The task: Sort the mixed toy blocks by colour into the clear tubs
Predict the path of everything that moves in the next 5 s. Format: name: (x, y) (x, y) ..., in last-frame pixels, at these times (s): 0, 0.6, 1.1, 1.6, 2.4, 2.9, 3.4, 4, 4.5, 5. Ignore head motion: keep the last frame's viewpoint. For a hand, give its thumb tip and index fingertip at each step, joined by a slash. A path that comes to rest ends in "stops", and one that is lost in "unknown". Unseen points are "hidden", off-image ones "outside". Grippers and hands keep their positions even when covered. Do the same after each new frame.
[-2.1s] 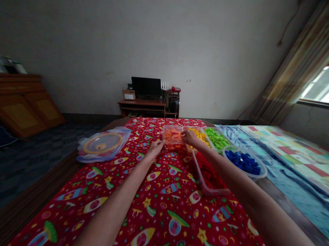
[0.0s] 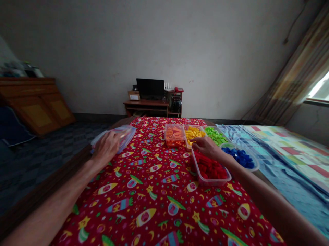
round clear lid with yellow rim: (109, 139) (205, 134) (242, 152) stops
rectangular clear lid with pink rim: (117, 139) (117, 139) (117, 139) (117, 139) (117, 139) (117, 139) (117, 139) (117, 139) (112, 140) (127, 110)
left hand: (119, 140)/(125, 136) (192, 133)/(189, 132) (227, 147)/(226, 150) (221, 147)/(219, 152) (224, 149)/(222, 151) unknown
right hand: (194, 145)/(190, 146) (222, 128)/(214, 134) (254, 148)/(250, 150) (250, 149)/(246, 153) (251, 148)/(251, 154) (252, 149)/(254, 157) (264, 145)/(256, 153) (235, 135)/(229, 140) (216, 148)/(212, 153) (205, 155)/(203, 166)

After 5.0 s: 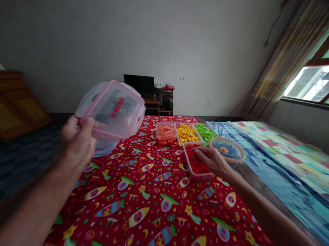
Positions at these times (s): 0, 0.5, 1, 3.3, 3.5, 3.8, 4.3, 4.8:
rectangular clear lid with pink rim: (113, 109) (196, 146) (207, 153) (193, 161) stops
left hand: (94, 117)/(95, 118) (182, 159)/(185, 161) (192, 154)/(190, 162) (181, 159)/(181, 161) (181, 159)/(180, 158) (182, 159)/(181, 160) (184, 161)/(182, 160) (185, 165)/(176, 149)
right hand: (195, 152)/(194, 162) (212, 145)/(207, 143) (222, 149)/(218, 145) (207, 161)/(207, 167) unknown

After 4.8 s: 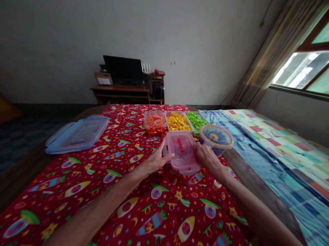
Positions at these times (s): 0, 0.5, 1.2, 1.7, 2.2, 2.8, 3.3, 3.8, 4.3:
left hand: (175, 154)/(166, 138) (179, 161)/(165, 141) (176, 140)/(170, 130) (172, 132)/(175, 130) (176, 133)/(170, 137) (176, 131)/(169, 137) (173, 132)/(171, 139) (176, 145)/(175, 147) (179, 146)/(177, 146)
right hand: (200, 150)/(197, 152) (199, 149)/(196, 152) (197, 149)/(196, 151) (197, 149)/(196, 155) (198, 151)/(196, 154) (198, 151)/(196, 152) (200, 151)/(198, 154) (201, 153)/(196, 153) (205, 155)/(200, 154)

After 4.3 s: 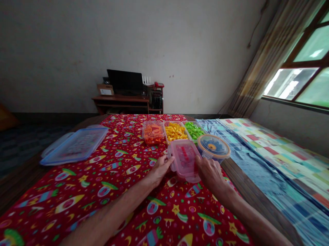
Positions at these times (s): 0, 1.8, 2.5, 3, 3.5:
printed clear lid with blue rim: (77, 145) (82, 111) (181, 113) (191, 115) (192, 115)
clear tub of orange blocks: (153, 133) (153, 133) (153, 133) (153, 132) (141, 131)
left hand: (176, 156)/(175, 156) (54, 120)/(44, 122) (172, 125)/(170, 128) (149, 130)/(144, 135) (133, 128)/(132, 129)
right hand: (202, 166)/(198, 164) (191, 162)/(187, 166) (194, 118)/(194, 114) (201, 117)/(200, 113) (201, 118)/(200, 114)

